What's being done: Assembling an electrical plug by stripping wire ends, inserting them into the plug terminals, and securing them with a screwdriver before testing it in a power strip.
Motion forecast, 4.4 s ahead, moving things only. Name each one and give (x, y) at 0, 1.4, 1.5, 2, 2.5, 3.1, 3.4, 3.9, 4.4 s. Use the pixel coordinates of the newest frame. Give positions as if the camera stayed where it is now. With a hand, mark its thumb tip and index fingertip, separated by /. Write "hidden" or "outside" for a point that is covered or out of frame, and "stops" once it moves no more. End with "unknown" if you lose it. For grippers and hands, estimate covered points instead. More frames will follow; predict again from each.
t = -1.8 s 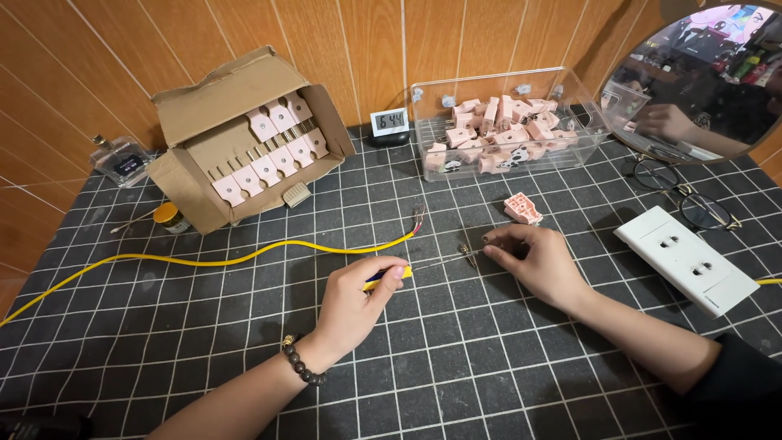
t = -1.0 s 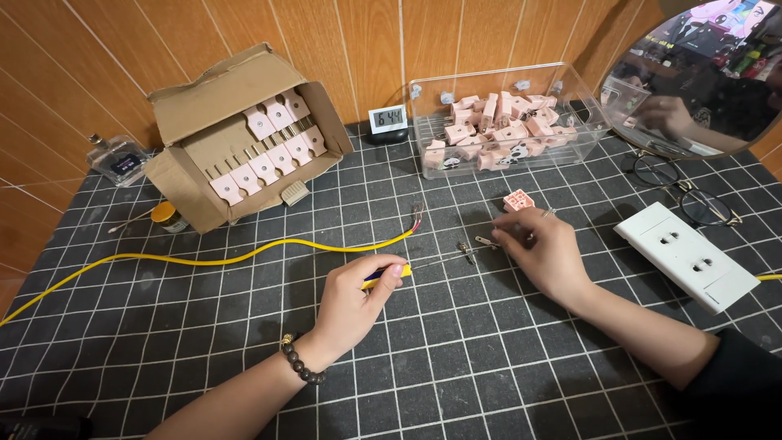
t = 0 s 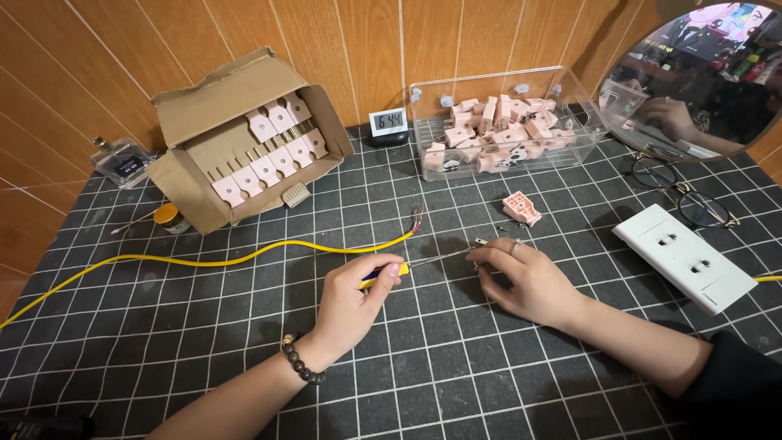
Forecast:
left hand: (396, 267)/(405, 262) (400, 270)/(407, 254) (400, 271)/(407, 255) (402, 277)/(414, 266) (400, 277)/(414, 267) (409, 283)/(416, 254) (411, 282)/(414, 268) (406, 279)/(416, 263) (394, 268)/(408, 274)
right hand: (482, 270)/(470, 261) (490, 237)/(481, 233) (490, 238)/(481, 233) (485, 250)/(476, 242) (483, 252)/(475, 249) stops

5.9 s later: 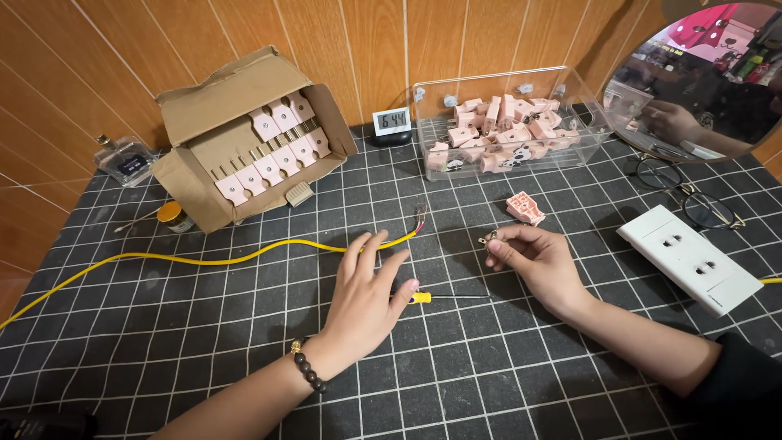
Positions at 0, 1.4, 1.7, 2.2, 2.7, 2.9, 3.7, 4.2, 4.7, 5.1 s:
yellow and blue screwdriver: (423, 297) (423, 297) (423, 297) (423, 297) (423, 297) (423, 297) (423, 297) (420, 297) (402, 265) (404, 273)
yellow cable with stripped ends: (227, 262) (245, 302) (247, 303) (250, 303) (250, 297) (250, 298) (251, 306) stops
metal plug pin: (490, 240) (481, 260) (482, 260) (477, 265) (477, 280) (477, 281) (476, 277) (478, 268) stops
left hand: (412, 281)/(404, 256) (417, 305)/(441, 298) (424, 305)/(434, 279) (429, 311)/(439, 288) (428, 307)/(438, 294) (428, 311)/(439, 299) (433, 319)/(442, 306) (406, 306)/(422, 289) (398, 262)/(408, 252) (403, 271)/(411, 266)
right hand: (492, 241)/(488, 239) (489, 261)/(479, 254) (490, 261)/(480, 254) (486, 265)/(480, 264) (483, 272)/(476, 274) (484, 273)/(478, 274) (479, 270)/(471, 277) (479, 260)/(472, 261) (482, 254)/(476, 254) (481, 256)/(475, 255)

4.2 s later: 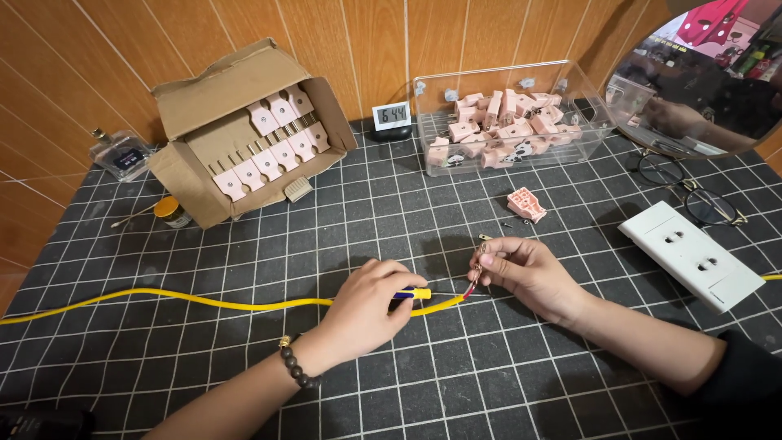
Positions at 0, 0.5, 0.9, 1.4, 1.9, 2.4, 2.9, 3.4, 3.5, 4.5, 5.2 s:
yellow and blue screwdriver: (420, 293) (402, 260) (404, 269) (408, 275) (414, 279) (410, 276) (417, 278) (402, 262) (409, 285) (415, 296) (408, 288)
yellow cable with stripped ends: (248, 307) (248, 305) (248, 303) (247, 303) (247, 304) (247, 304) (248, 302) (246, 302) (246, 303) (242, 291) (240, 289)
metal plug pin: (478, 264) (480, 259) (477, 258) (476, 261) (477, 261) (476, 262) (475, 262) (478, 257) (476, 254) (466, 243) (456, 227)
left hand: (406, 302)/(422, 285) (398, 257)/(408, 248) (402, 267)/(411, 261) (403, 280)/(408, 270) (413, 281)/(418, 275) (405, 279)/(410, 270) (407, 285)/(423, 281) (386, 269)/(395, 255) (404, 291)/(406, 275) (405, 297)/(411, 287) (403, 292)/(409, 280)
right hand: (479, 255)/(472, 257) (482, 249)/(476, 249) (481, 252)/(475, 251) (476, 255)/(474, 254) (477, 255)/(474, 255) (477, 255)/(474, 255) (476, 256)/(474, 257) (481, 246)/(477, 248) (483, 245)/(477, 247) (480, 255)/(471, 260) (497, 238)/(493, 227)

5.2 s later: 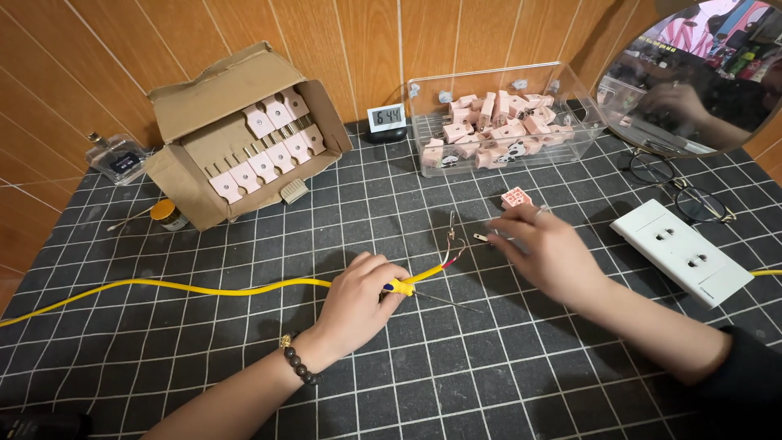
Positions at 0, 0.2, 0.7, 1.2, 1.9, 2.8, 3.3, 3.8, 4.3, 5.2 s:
yellow and blue screwdriver: (404, 288) (406, 291) (412, 301) (415, 307) (412, 305) (412, 306) (416, 320) (409, 290) (399, 269) (403, 273)
yellow cable with stripped ends: (238, 292) (239, 294) (244, 299) (246, 301) (245, 301) (244, 303) (248, 305) (246, 305) stops
metal plug pin: (452, 229) (453, 232) (459, 240) (464, 248) (462, 244) (461, 239) (455, 274) stops
metal plug pin: (480, 237) (480, 237) (480, 240) (473, 255) (479, 256) (479, 248) (472, 256) (479, 254) (476, 253) (473, 255)
left hand: (399, 293)/(405, 281) (400, 294)/(408, 284) (403, 303)/(411, 293) (405, 308)/(415, 298) (406, 307)/(413, 300) (403, 305)/(415, 293) (415, 311)/(420, 305) (413, 303)/(412, 263) (393, 275)/(404, 266) (406, 281)/(416, 262)
right hand: (493, 238)/(488, 228) (491, 248)/(490, 235) (481, 246)/(480, 244) (478, 254)/(474, 253) (483, 259)/(473, 256) (489, 237)/(482, 238) (480, 243)/(463, 234) (482, 249)/(470, 243) (480, 249)/(469, 245) (473, 256)/(465, 255)

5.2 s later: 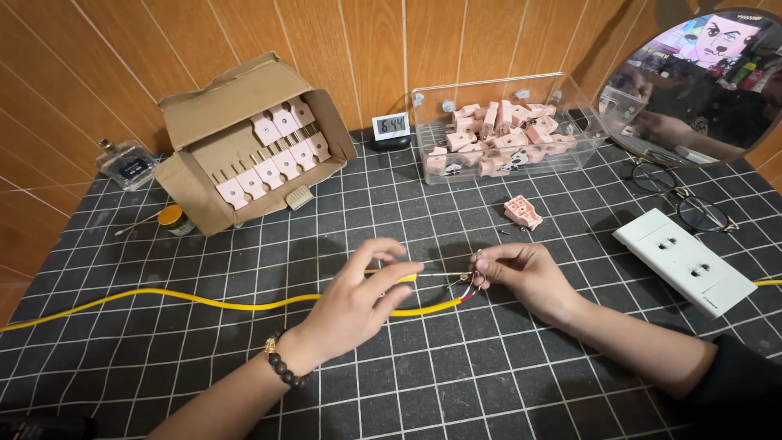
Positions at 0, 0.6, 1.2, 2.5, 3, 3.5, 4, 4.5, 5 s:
yellow and blue screwdriver: (407, 279) (406, 276) (420, 314) (406, 273) stops
yellow cable with stripped ends: (248, 307) (250, 306) (249, 309) (228, 277) stops
left hand: (409, 286)/(419, 268) (397, 274)/(401, 272) (408, 311)/(415, 300) (404, 278)/(411, 265) (401, 278)/(413, 274) (398, 277)/(410, 276) (406, 279)/(415, 269) (404, 279)/(412, 272) (408, 282)/(414, 263)
right hand: (475, 262)/(468, 262) (472, 261)/(466, 258) (484, 250)/(474, 248) stops

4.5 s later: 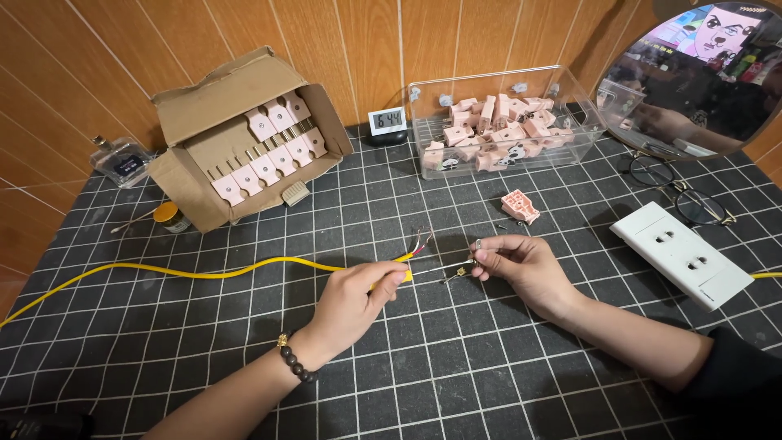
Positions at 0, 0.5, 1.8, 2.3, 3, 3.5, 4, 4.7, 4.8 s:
yellow and blue screwdriver: (406, 275) (403, 273) (396, 269) (388, 269) stops
metal plug pin: (456, 274) (456, 274) (456, 274) (459, 270) (467, 270) (461, 291) (463, 276) stops
metal plug pin: (474, 252) (474, 251) hidden (475, 295) (475, 295) (462, 295) (450, 296) (452, 291) (453, 290)
left hand: (401, 275)/(409, 268) (405, 278)/(410, 259) (397, 281)/(400, 266) (404, 285)/(408, 272) (442, 308)/(445, 298) (460, 313)/(453, 296) (447, 302)/(443, 294) (441, 289)/(452, 281) (442, 291)/(452, 280)
right hand: (474, 253)/(471, 250) (475, 252)/(470, 246) (459, 291)/(456, 291) (467, 273)/(461, 271) (466, 284)/(462, 269) (460, 308)/(455, 290) (466, 288)/(460, 277) stops

